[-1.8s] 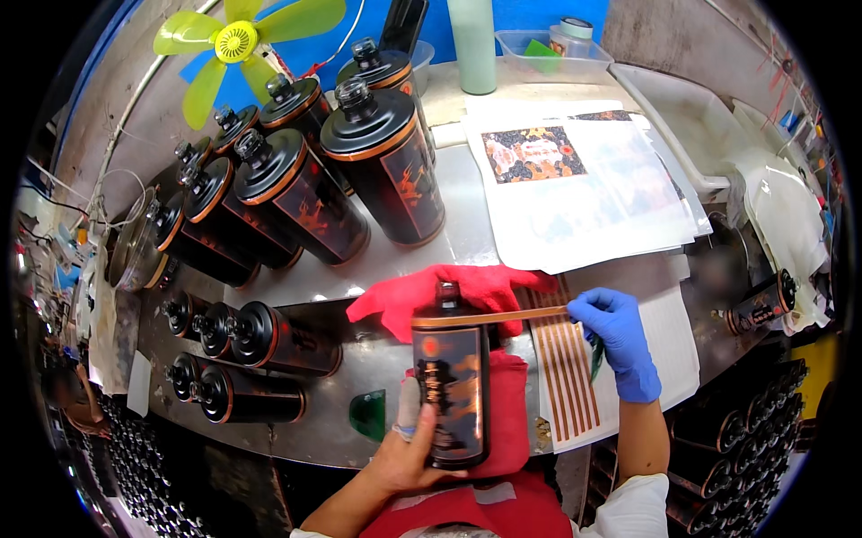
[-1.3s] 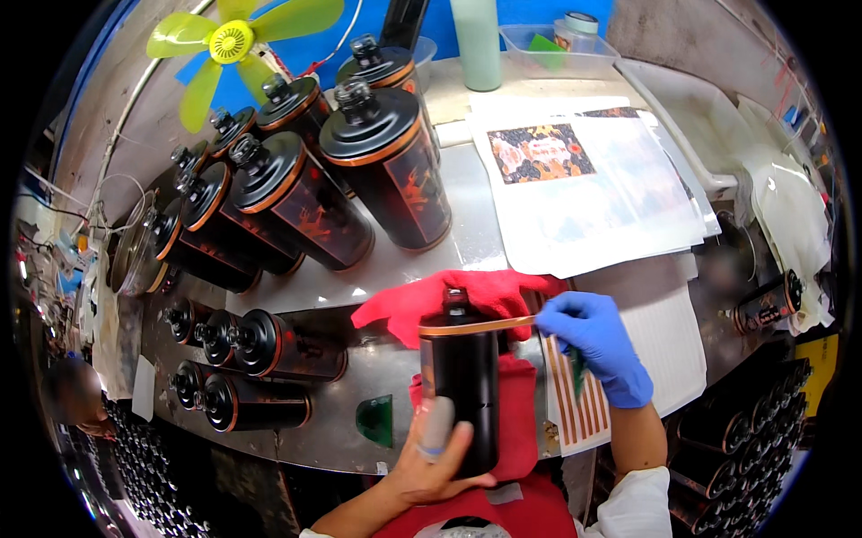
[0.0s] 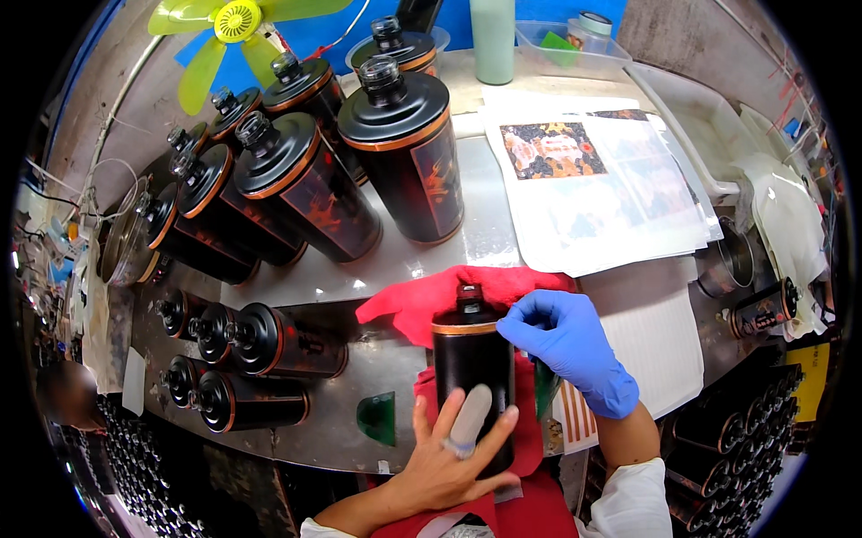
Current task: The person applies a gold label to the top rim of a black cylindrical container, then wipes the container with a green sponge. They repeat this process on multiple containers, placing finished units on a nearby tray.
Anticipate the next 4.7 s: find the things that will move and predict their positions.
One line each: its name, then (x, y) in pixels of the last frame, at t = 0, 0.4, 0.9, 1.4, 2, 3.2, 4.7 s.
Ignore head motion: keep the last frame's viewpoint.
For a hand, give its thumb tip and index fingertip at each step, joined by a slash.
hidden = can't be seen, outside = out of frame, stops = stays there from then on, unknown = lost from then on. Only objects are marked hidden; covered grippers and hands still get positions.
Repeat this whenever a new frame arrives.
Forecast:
green wiping pad: (544, 389) (575, 361) (571, 377) (568, 372) (522, 346) (529, 347) (614, 357)
left hand: (514, 486)/(505, 420) (449, 429)/(405, 361) (461, 316)/(414, 264) (469, 321)/(416, 263) (504, 465)/(463, 396) (485, 475)/(457, 414) (499, 428)/(467, 349)
right hand: (503, 325)/(505, 327) (563, 294)/(547, 310) (578, 350)/(561, 337) (574, 358)/(565, 327) (518, 333)/(526, 298) (526, 330)/(529, 305) (604, 316)/(614, 299)

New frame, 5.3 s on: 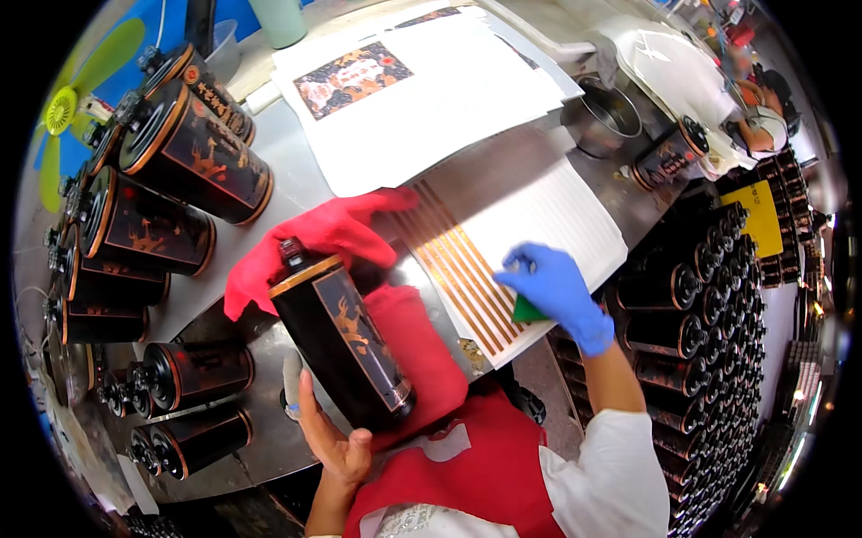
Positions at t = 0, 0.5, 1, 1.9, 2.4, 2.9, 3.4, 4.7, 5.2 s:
green wiping pad: (528, 308) (550, 365) (583, 376) (552, 414) (546, 358) (548, 353) (541, 348) (475, 409) (473, 407)
gold label strip: (474, 253) (497, 271) (512, 306) (428, 435) (436, 391) (434, 389) (437, 386) (394, 417) (400, 413)
left hand: (365, 436)/(295, 378) (364, 429)/(302, 364) (396, 398)/(311, 358) (373, 458)/(369, 455) (375, 426)/(366, 429) (371, 425)/(350, 418) (372, 419)/(353, 411) (399, 424)/(306, 375) (407, 404)/(347, 359)
right hand: (497, 276)/(512, 261) (545, 316)/(546, 315) (565, 342)/(557, 337) (515, 391)/(515, 383) (519, 335)/(522, 334) (521, 328)/(524, 329) (512, 325)/(515, 324) (435, 396)/(439, 389) (429, 393)/(434, 389)

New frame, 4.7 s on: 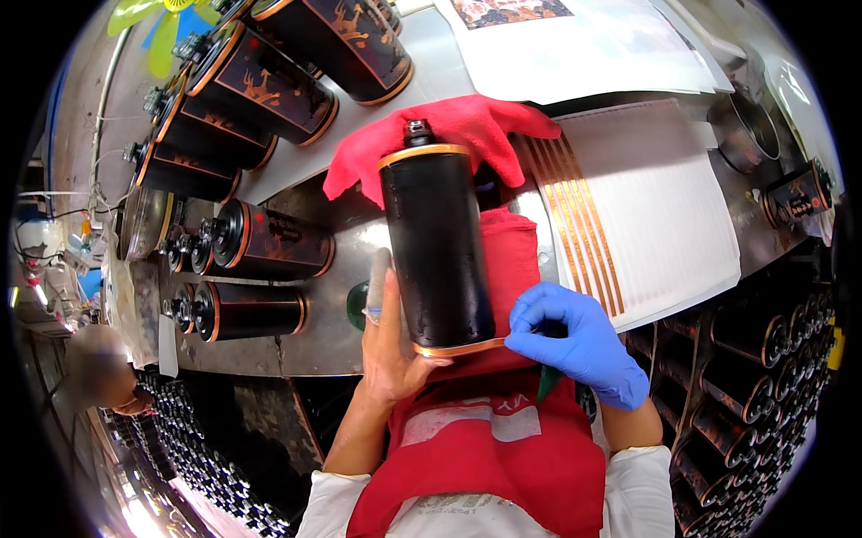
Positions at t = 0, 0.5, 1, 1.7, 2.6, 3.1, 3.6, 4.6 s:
green wiping pad: (550, 373) (549, 370) (530, 379) (542, 371) (538, 375) hidden hidden hidden
left hand: (463, 361)/(389, 271) (480, 343)/(441, 266) (493, 349)/(430, 263) (457, 340)/(397, 255) (465, 342)/(397, 251) (480, 340)/(403, 249) (501, 312)/(411, 234) (504, 329)/(406, 231)
right hand: (515, 342)/(522, 337) (510, 336)/(517, 334) (495, 341)/(502, 337) (504, 328)/(509, 327) (498, 327)/(503, 326) (620, 222)/(583, 225) (635, 234)/(604, 213) (642, 255)/(633, 227)

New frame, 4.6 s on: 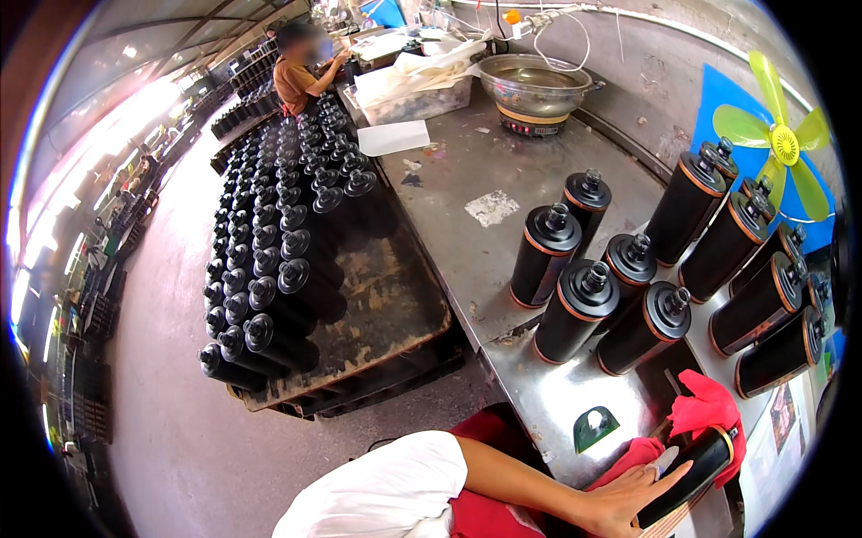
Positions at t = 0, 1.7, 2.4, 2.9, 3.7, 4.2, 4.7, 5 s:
black cylindrical bottle: (686, 477) (667, 470) (657, 462) (658, 464) (667, 465) (667, 464) (660, 460) (656, 460)
gold label strip: (726, 443) (712, 432) (708, 423) (709, 426) (714, 429) (714, 429) (710, 424) (706, 425)
gold label strip: hidden (629, 520) (611, 510) (611, 512) (626, 516) (623, 512) (612, 505) (605, 506)
left hand: (640, 532)/(692, 459) (615, 518)/(683, 463) (604, 496)/(661, 447) (601, 506)/(655, 451) (606, 510)/(668, 473) (603, 512)/(665, 458) (602, 495)/(659, 448) (600, 492)/(643, 441)
right hand: outside outside outside/(628, 536) stops

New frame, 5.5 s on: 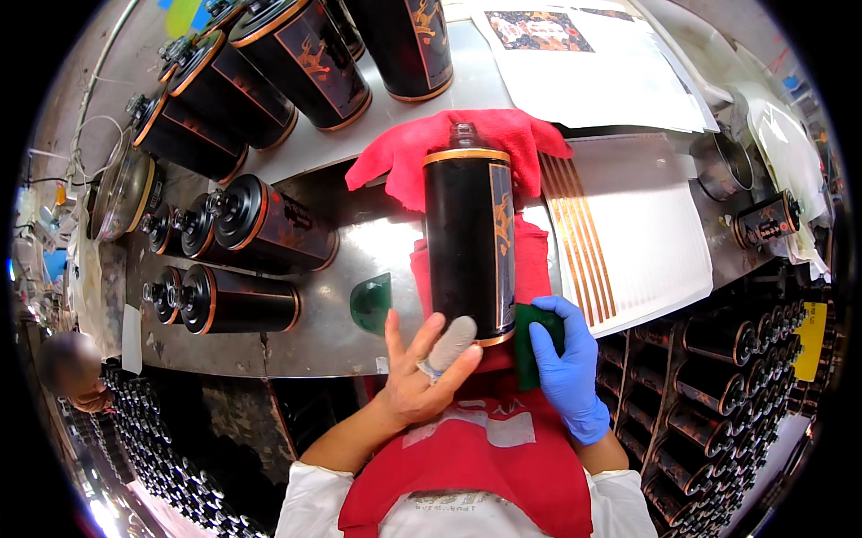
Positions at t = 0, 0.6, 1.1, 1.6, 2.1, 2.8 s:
black cylindrical bottle: (470, 241) (478, 239) (500, 238) (447, 334) (175, 415) (163, 361)
green wiping pad: (536, 344) (628, 261) (549, 145) (549, 283) (171, 378) (172, 320)
gold label strip: (466, 155) (471, 152) (487, 148) (460, 276) (156, 363) (151, 328)
gold label strip: (492, 340) (480, 339) (480, 332) (379, 439) (205, 448) (199, 365)
left hand: (466, 363)/(476, 347) (427, 377)/(421, 377) (401, 359)/(405, 334) (349, 369)/(352, 349) (226, 439)/(216, 437) (268, 440)/(273, 433)
right hand: (534, 329)/(540, 303) (616, 205)/(604, 211) (479, 114)/(493, 119) (469, 227)/(494, 215) (133, 338)/(132, 339) (144, 320)/(134, 301)

